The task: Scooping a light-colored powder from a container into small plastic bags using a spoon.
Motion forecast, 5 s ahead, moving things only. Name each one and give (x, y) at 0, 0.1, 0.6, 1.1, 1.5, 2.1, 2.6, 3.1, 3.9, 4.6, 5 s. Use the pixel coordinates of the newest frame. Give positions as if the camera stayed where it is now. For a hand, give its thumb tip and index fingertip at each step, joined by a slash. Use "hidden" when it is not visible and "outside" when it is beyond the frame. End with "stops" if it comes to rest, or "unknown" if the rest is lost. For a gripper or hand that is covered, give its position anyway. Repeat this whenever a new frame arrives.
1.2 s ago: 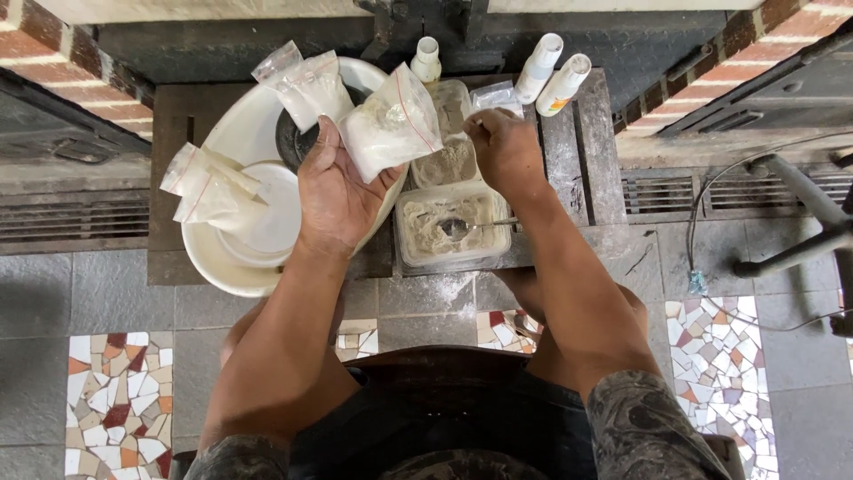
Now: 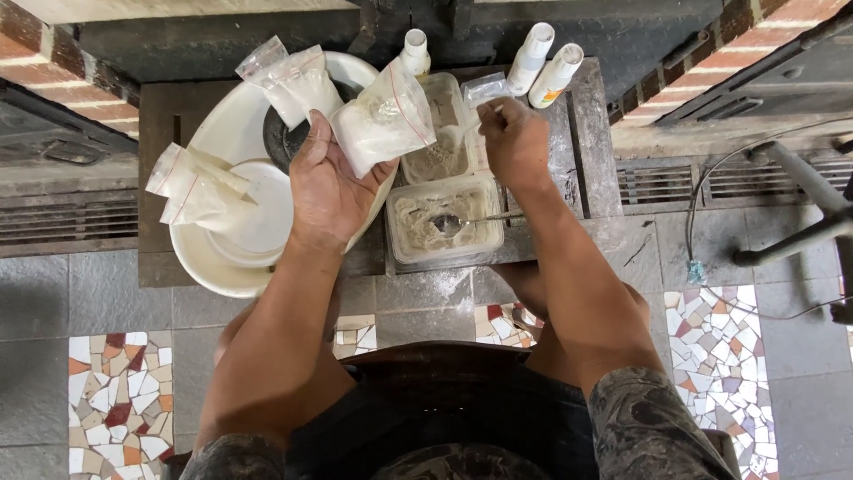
small clear zip bag of white powder: (384, 120) (382, 122) (377, 122) (389, 135) (393, 136) (407, 143) (405, 141) (401, 136) (378, 118) (380, 123) (387, 130)
white plastic spoon: (465, 129) (475, 122) (497, 97) (495, 96) (496, 97) (464, 111) (438, 118) (474, 101) (467, 124) (480, 120) (525, 90)
left hand: (306, 111)/(358, 107) (304, 113)/(355, 108) (309, 114)/(345, 104) (323, 120)/(358, 116) (329, 121)/(369, 118) (346, 126)/(394, 127) (343, 124)/(400, 121) (335, 117)/(395, 109) (307, 110)/(365, 99) (306, 112)/(370, 102) (315, 113)/(380, 109)
right hand: (484, 110)/(481, 114) (492, 104)/(487, 110) (545, 77)/(538, 85) (556, 69)/(548, 84) (555, 70)/(550, 87) (477, 101)/(489, 106) (455, 117)/(455, 115) (530, 90)/(517, 97) (485, 112)/(476, 117) (514, 95)/(503, 104) (594, 56)/(580, 77)

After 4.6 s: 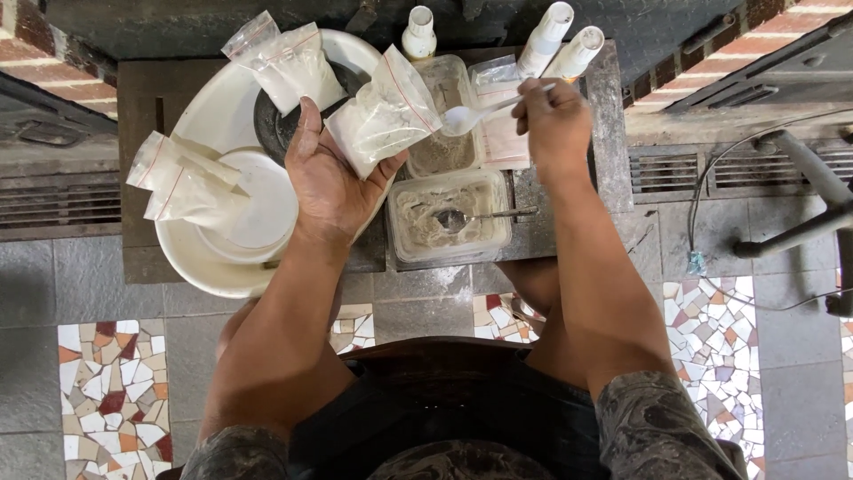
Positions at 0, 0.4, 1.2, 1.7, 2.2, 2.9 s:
small clear zip bag of white powder: (384, 115) (391, 122) (405, 132) (408, 135) (409, 135) (374, 114)
white plastic spoon: (490, 109) (546, 81) (526, 90) (515, 107) (501, 117) (471, 124)
left hand: (303, 102)/(373, 90) (313, 103)/(383, 98) (324, 106)/(401, 102) (327, 109)/(399, 107) (326, 109)/(399, 106) (282, 101)/(361, 87)
right hand: (528, 83)/(516, 93) (627, 46)/(609, 68) (601, 58)/(585, 75) (566, 89)/(551, 109) (544, 109)/(536, 114) (498, 107)/(488, 115)

